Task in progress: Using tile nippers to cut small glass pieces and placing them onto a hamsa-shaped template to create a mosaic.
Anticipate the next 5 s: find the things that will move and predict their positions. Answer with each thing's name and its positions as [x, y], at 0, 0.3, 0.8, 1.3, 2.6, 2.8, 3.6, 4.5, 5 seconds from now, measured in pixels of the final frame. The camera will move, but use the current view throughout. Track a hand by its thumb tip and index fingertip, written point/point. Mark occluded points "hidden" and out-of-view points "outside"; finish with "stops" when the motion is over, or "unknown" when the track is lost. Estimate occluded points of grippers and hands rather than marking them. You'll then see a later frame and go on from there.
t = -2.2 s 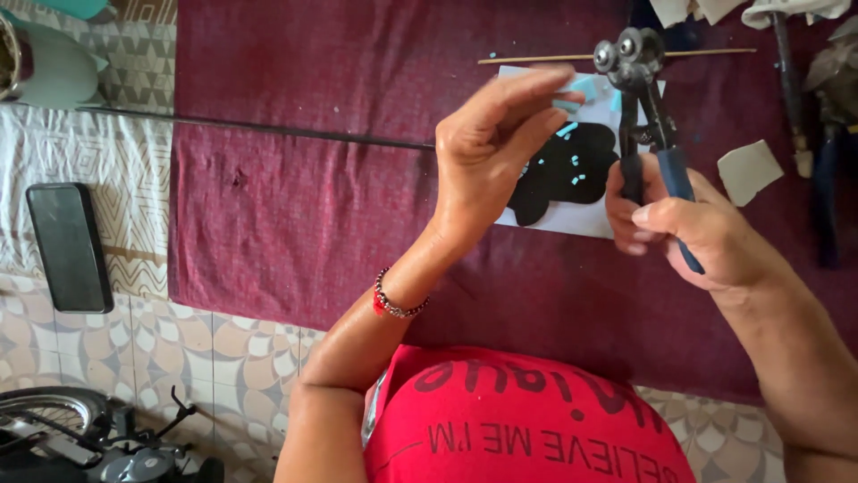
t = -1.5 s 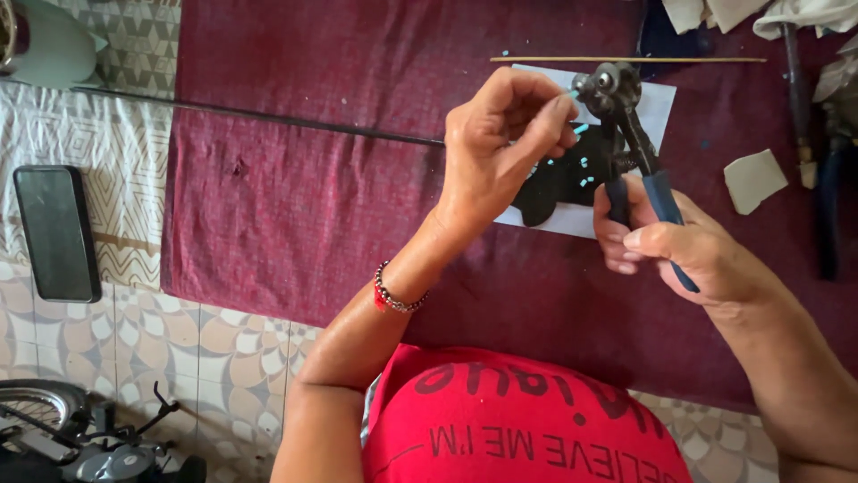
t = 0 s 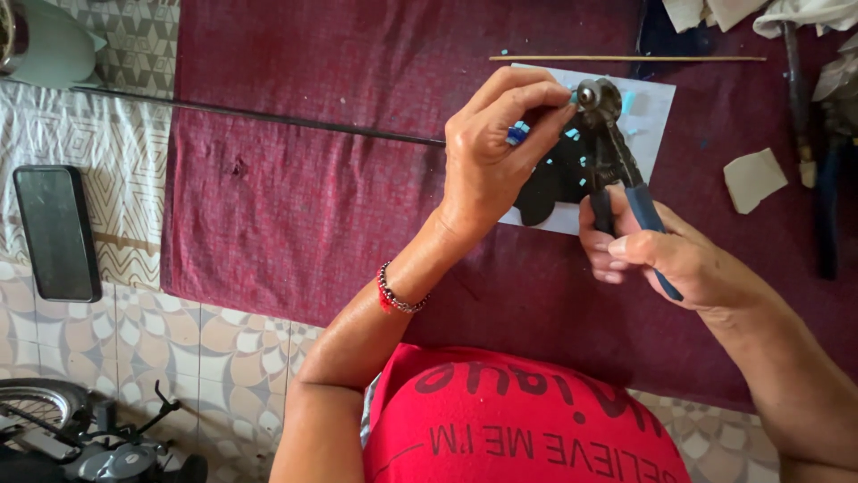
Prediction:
left hand: [567, 102]/[567, 101] [572, 106]/[565, 72] [574, 115]/[574, 89] [570, 117]/[569, 104] [574, 123]/[573, 97] [574, 122]/[571, 98] [572, 119]/[573, 98] [569, 119]/[570, 107] [570, 121]/[573, 109]
right hand: [613, 246]/[587, 228] [616, 251]/[585, 235] [614, 257]/[583, 238] [602, 258]/[591, 244] [616, 264]/[567, 228] [609, 263]/[577, 234] [618, 261]/[585, 238] [616, 264]/[585, 243] [613, 266]/[595, 247]

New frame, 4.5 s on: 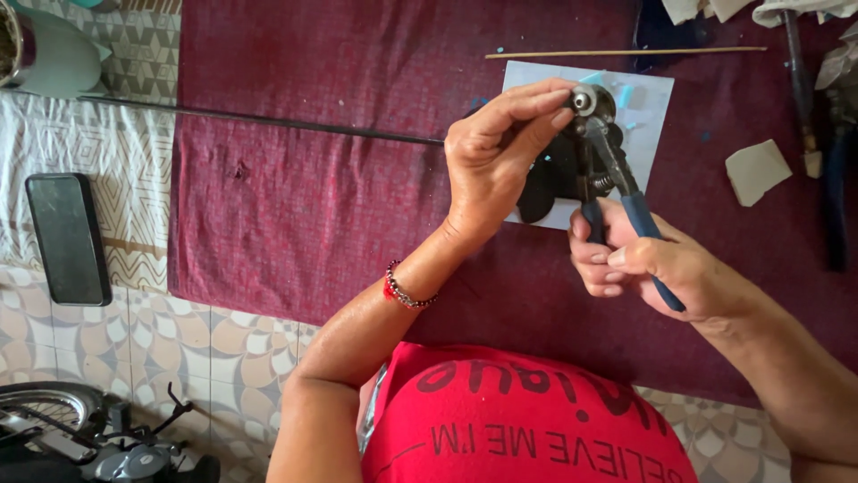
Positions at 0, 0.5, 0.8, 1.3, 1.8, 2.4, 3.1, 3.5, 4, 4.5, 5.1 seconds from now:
small light blue glass piece: hidden hidden hidden [587, 114] [582, 112] [572, 96] [570, 105] [570, 106] [570, 110] hidden hidden
left hand: [565, 114]/[565, 102] [566, 117]/[567, 104] [566, 119]/[569, 106] [575, 120]/[580, 109] [576, 120]/[578, 115] [567, 112]/[565, 91] [568, 114]/[565, 108] [569, 122]/[566, 96] [565, 123]/[563, 115] stops
right hand: [615, 260]/[584, 239] [613, 262]/[595, 243] [598, 260]/[598, 247] [638, 260]/[612, 248] [653, 244]/[610, 244] [621, 260]/[590, 245] [618, 253]/[591, 238] [628, 256]/[596, 240] [618, 267]/[585, 238] [622, 256]/[594, 240] [631, 255]/[606, 246]

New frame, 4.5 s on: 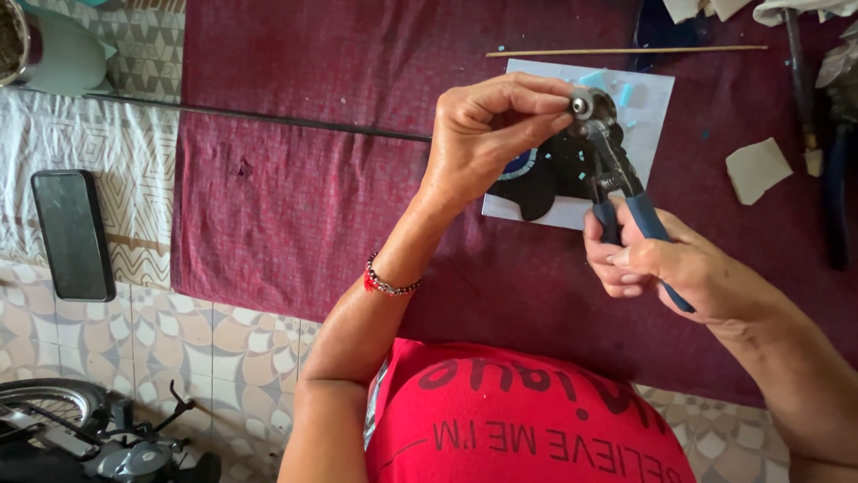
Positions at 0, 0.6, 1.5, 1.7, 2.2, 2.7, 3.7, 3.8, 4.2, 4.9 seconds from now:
blue-handled wheeled tile nippers: [613, 173] [615, 169] [706, 97] [671, 96] [656, 113] [705, 91] [693, 99] [698, 97] [701, 99] [699, 92]
left hand: [565, 120]/[563, 114] [563, 117]/[558, 112] [568, 127]/[558, 150] [577, 133]/[568, 145] [554, 99]/[577, 95] [572, 92]/[562, 104] [562, 116]/[559, 125] [567, 115]/[560, 129] [572, 101]/[576, 127] [562, 99]/[618, 84]
right hand: [622, 254]/[593, 239] [631, 253]/[606, 245] [647, 165]/[684, 146] [620, 163]/[662, 135] [591, 160]/[642, 137] [624, 142]/[665, 130] [616, 143]/[656, 128] [619, 144]/[660, 129] stops

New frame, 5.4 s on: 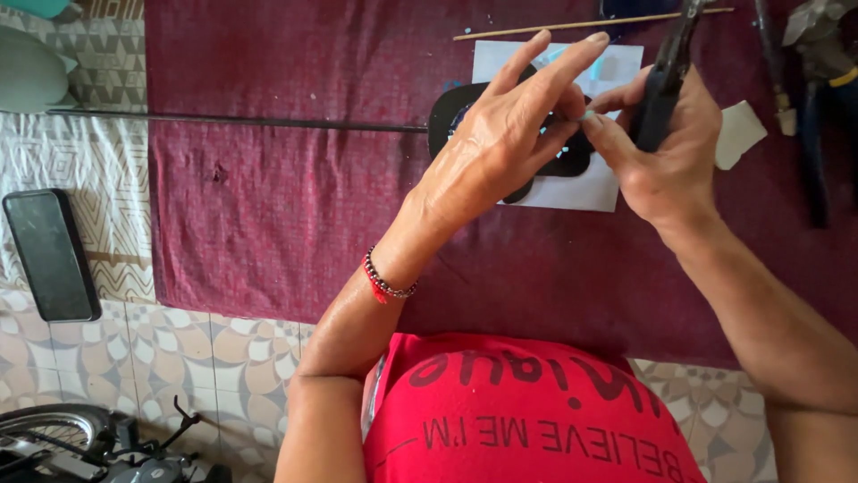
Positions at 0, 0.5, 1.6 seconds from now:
left hand: [570, 110]/[596, 45] [570, 103]/[601, 61] [580, 134]/[584, 120]

